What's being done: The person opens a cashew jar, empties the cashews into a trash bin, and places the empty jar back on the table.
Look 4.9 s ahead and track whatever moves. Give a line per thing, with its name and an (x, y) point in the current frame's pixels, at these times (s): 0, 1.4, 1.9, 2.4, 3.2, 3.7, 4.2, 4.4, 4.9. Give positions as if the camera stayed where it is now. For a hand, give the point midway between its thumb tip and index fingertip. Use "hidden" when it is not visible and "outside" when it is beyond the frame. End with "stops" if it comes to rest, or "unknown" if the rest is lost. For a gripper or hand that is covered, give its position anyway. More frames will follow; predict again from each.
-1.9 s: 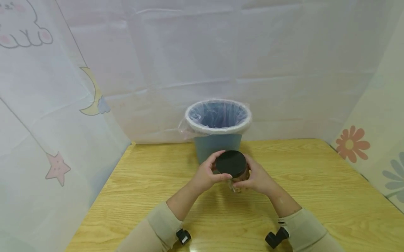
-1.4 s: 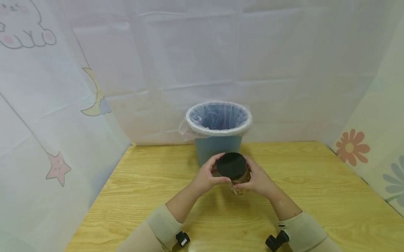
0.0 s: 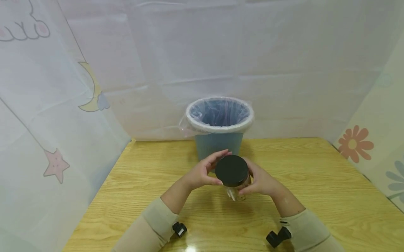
clear jar of cashews: (236, 190) (235, 186) (235, 180) (234, 178) (234, 179) (234, 175) (235, 174) (237, 172) (241, 169)
round black jar lid: (232, 170) (230, 166) (229, 162) (228, 160) (228, 160) (224, 155) (223, 156) (222, 156) (218, 154)
left hand: (229, 166) (232, 165) (232, 162) (231, 160) (231, 161) (225, 155) (224, 156) (223, 156) (220, 153)
right hand: (239, 177) (238, 173) (236, 169) (235, 168) (235, 169) (237, 168) (238, 169) (239, 168) (243, 165)

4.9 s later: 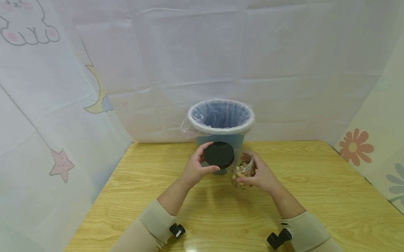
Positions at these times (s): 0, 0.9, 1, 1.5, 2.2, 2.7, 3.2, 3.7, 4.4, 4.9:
clear jar of cashews: (242, 170) (244, 166) (245, 166) (248, 164) (250, 164) (252, 163) (254, 162) (256, 160) stops
round black jar lid: (219, 155) (214, 154) (213, 154) (212, 157) (217, 164) (219, 167) (221, 172) (222, 176) (222, 180) (220, 183)
left hand: (221, 154) (217, 154) (216, 154) (215, 156) (219, 164) (222, 166) (224, 171) (226, 175) (226, 179) (224, 182)
right hand: (244, 166) (248, 162) (249, 162) (253, 160) (254, 159) (257, 158) (259, 157) (261, 156) (263, 156) (265, 155)

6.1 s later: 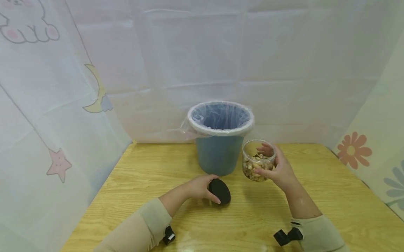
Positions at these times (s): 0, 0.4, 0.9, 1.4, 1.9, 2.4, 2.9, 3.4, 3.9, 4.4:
round black jar lid: (219, 191) (218, 191) (218, 191) (220, 194) (224, 198) stops
left hand: (224, 189) (223, 189) (222, 190) (223, 192) (222, 191) (223, 190) (226, 177) (223, 166) (222, 161) (219, 155)

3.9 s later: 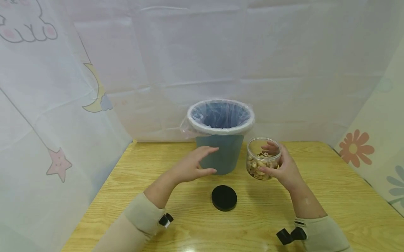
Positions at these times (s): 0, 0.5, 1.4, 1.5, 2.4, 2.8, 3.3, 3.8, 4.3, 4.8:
clear jar of cashews: (263, 159) (263, 159) (264, 159) (264, 159) (263, 159) (263, 159) (262, 159) (264, 157) (265, 148) (267, 140)
left hand: (222, 160) (219, 155) (210, 137) (210, 134) (214, 131) stops

